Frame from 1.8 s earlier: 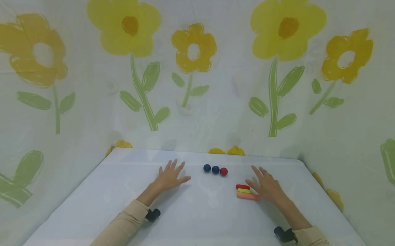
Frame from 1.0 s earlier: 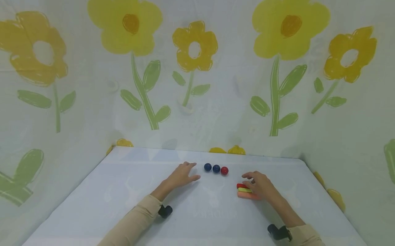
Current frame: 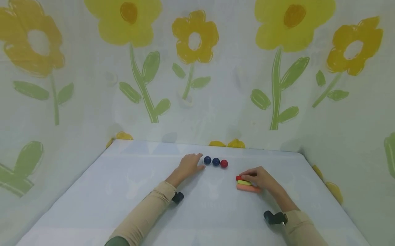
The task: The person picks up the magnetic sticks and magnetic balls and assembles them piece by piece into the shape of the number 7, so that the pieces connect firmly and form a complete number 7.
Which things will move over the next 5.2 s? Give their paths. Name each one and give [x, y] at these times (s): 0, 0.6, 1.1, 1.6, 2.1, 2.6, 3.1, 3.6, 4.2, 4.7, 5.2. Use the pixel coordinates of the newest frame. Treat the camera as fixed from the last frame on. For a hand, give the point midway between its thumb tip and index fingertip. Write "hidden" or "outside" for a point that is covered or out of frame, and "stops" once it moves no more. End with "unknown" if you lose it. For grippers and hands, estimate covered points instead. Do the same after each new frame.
dark blue magnetic ball: [207, 160] [207, 160] [207, 160] [207, 160] [206, 159] [204, 161] [203, 164] [204, 167] [203, 173] [205, 177] [206, 181]
left hand: [202, 162] [205, 162] [207, 161] [207, 161] [206, 161] [205, 162] [203, 166] [204, 169] [204, 175] [205, 180] [207, 184]

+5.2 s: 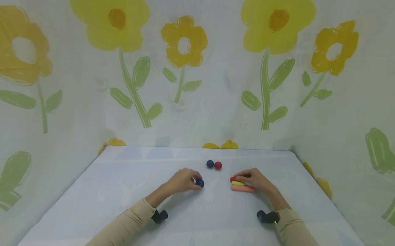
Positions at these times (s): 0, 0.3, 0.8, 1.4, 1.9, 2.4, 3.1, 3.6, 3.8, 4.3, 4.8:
short red magnetic stick: [236, 179] [236, 179] [236, 179] [236, 179] [235, 179] [235, 179] [231, 176] [226, 178] [225, 180] [221, 182] [218, 185]
right hand: [235, 179] [235, 179] [235, 179] [234, 180] [234, 180] [234, 180] [230, 178] [225, 179] [223, 180] [219, 183] [216, 186]

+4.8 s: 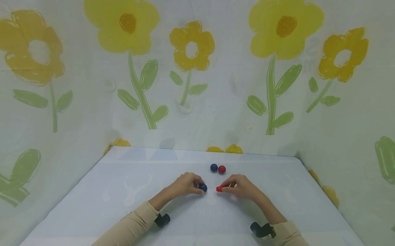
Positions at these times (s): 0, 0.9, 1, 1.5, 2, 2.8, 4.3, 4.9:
short red magnetic stick: [222, 189] [218, 192] [217, 192] [215, 193] [213, 193] [212, 193] [214, 190] [214, 190]
right hand: [220, 190] [215, 192] [215, 193] [213, 194] [211, 194] [210, 194] [217, 186] [221, 177]

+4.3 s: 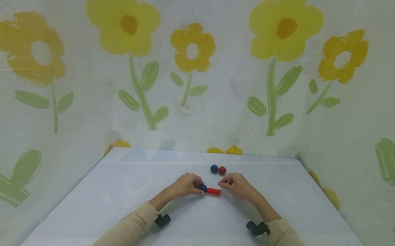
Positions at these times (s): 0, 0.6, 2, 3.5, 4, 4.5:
right hand: [218, 187] [222, 178] [219, 170] [220, 172] stops

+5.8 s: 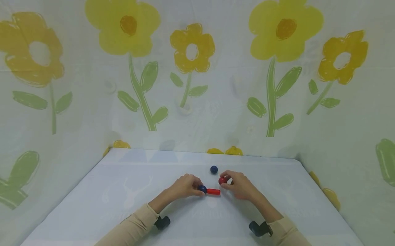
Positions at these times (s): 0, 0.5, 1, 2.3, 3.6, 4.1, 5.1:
red magnetic ball: [223, 181] [223, 183] [225, 186] [224, 191] stops
right hand: [220, 184] [221, 186] [222, 189] [221, 194] [232, 190] [236, 195] [238, 198]

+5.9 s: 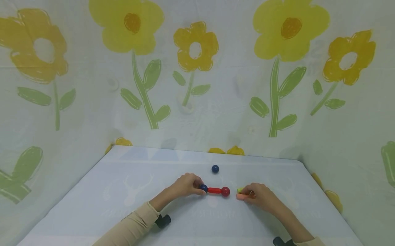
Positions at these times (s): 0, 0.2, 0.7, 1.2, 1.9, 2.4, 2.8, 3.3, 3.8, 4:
long orange magnetic stick: [246, 197] [246, 198] [246, 198] [245, 198] [244, 199] [243, 199] [243, 201] [242, 203] stops

